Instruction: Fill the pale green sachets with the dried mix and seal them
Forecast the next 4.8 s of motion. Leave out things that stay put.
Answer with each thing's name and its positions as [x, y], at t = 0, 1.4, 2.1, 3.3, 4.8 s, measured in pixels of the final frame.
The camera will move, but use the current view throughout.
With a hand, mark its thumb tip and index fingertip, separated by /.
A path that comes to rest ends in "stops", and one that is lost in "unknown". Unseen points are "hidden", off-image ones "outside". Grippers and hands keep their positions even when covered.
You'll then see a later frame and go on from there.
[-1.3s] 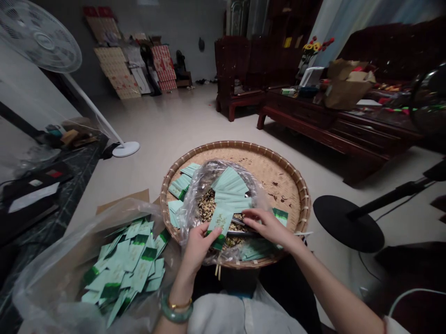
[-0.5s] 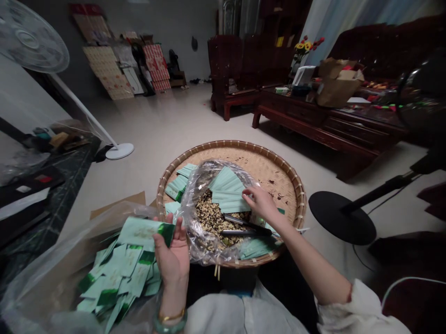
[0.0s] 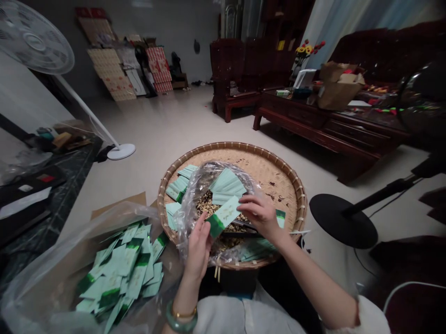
pale green sachet: [224, 216] [221, 225] [229, 228] [216, 231] [215, 228]
left hand: [210, 221]/[208, 211] [217, 226]/[215, 223] [228, 238]/[224, 217] [213, 242]/[210, 225] [212, 239]/[210, 223]
right hand: [244, 209]/[238, 210] [234, 221]/[232, 222] [234, 225]/[242, 238] [204, 221]/[192, 205] [205, 221]/[198, 210]

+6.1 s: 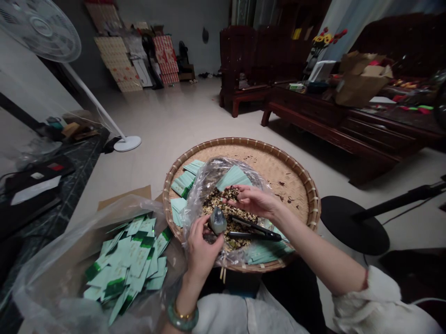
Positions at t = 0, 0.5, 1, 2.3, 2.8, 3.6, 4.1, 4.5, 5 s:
left hand: [217, 232]/[211, 216] [219, 227]/[218, 212] [222, 228]/[219, 212] [218, 225]/[210, 213] [219, 226]/[212, 213] [221, 228]/[217, 212] stops
right hand: [235, 198]/[231, 188] [242, 217]/[230, 203] [239, 209]/[228, 205] [242, 209]/[234, 205] [240, 209]/[235, 210] [235, 206]/[226, 202] [232, 207]/[222, 202] [235, 210]/[220, 206] [231, 209]/[225, 206]

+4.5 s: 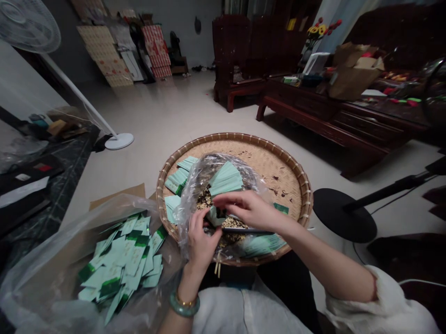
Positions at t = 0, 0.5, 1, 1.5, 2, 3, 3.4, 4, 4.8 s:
pale green sachet: [215, 216] [217, 215] [217, 215] [219, 218] [222, 220] [225, 233] [220, 229] [216, 227] [216, 226]
left hand: [216, 224]/[211, 209] [216, 225]/[211, 209] [216, 225]/[210, 209] [220, 225]/[215, 212] [228, 235]/[225, 222] [211, 239]/[223, 227] [211, 235]/[219, 223] [217, 229]/[217, 221] [214, 231]/[216, 222]
right hand: [227, 206]/[212, 203] [223, 205]/[217, 202] [227, 204]/[218, 196] [229, 209]/[220, 200] [229, 210]/[227, 207] [238, 228]/[237, 233] [227, 224]/[229, 229] [234, 210]/[233, 215] [249, 199]/[245, 200]

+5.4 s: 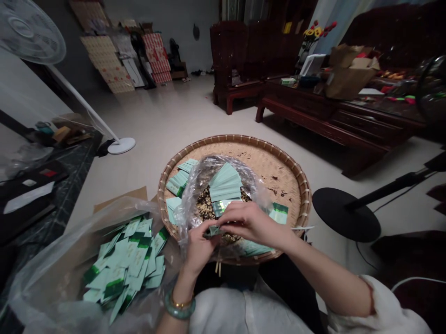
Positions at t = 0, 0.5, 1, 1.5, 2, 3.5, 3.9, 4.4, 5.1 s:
pale green sachet: [214, 229] [219, 221] [218, 232] [217, 227] [208, 223] [229, 225] [229, 225] [216, 218] [236, 238]
black handheld heat sealer: [241, 229] [241, 229] [241, 229] [241, 229] [238, 226] [265, 221] [259, 216] [260, 218] [252, 228]
left hand: [220, 232]/[221, 224] [228, 238]/[224, 222] [216, 221]/[216, 221] [226, 232]/[223, 229] [217, 226]/[213, 221] [221, 228]/[224, 239] [223, 228]/[226, 240] [209, 227]/[212, 235] [220, 241]/[220, 255]
right hand: [220, 231]/[214, 227] [220, 212]/[223, 210] [218, 217]/[219, 217] [231, 208]/[228, 209] [240, 233]/[235, 216] [248, 211]/[241, 211] [243, 215]/[239, 208] [250, 224]/[245, 211] [243, 207]/[244, 219]

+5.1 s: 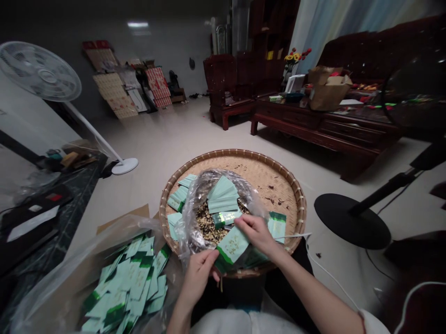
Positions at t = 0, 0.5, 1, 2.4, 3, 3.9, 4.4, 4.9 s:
pale green sachet: [226, 218] [222, 218] [219, 203] [219, 235] [216, 228] [226, 232] [212, 237] [204, 242]
black handheld heat sealer: [239, 231] [229, 239] stops
left hand: [217, 250]/[219, 265] [173, 247]/[175, 240] [211, 238]/[208, 227] [213, 239]/[213, 236] [211, 233]/[210, 226] [225, 247]/[225, 226] [216, 244]/[215, 230] [212, 249]/[203, 232]
right hand: [237, 216]/[240, 228] [235, 219]/[236, 210] [238, 205]/[236, 199] [233, 227]/[227, 214] [232, 219]/[229, 220] [228, 234]/[232, 249] [226, 224]/[226, 243] [208, 222]/[194, 218]

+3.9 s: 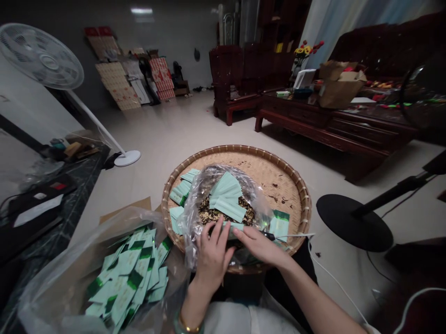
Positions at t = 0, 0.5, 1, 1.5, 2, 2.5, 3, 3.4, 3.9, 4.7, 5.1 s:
pale green sachet: [233, 229] [220, 234] [210, 239] [209, 239] [207, 236] [216, 227] stops
left hand: [228, 243]/[229, 222] [219, 239]/[218, 226] [215, 244]/[207, 227] [214, 243]/[206, 227] [212, 239]/[204, 225] [217, 234]/[211, 218] stops
right hand: [233, 230]/[236, 245] [231, 220]/[231, 239] [211, 217]/[197, 212] [208, 222]/[198, 217] [211, 212]/[207, 206] [230, 219]/[219, 216] [228, 221]/[218, 223] [226, 222]/[212, 224] [225, 219]/[208, 222] [219, 218]/[214, 217] [223, 225]/[219, 228]

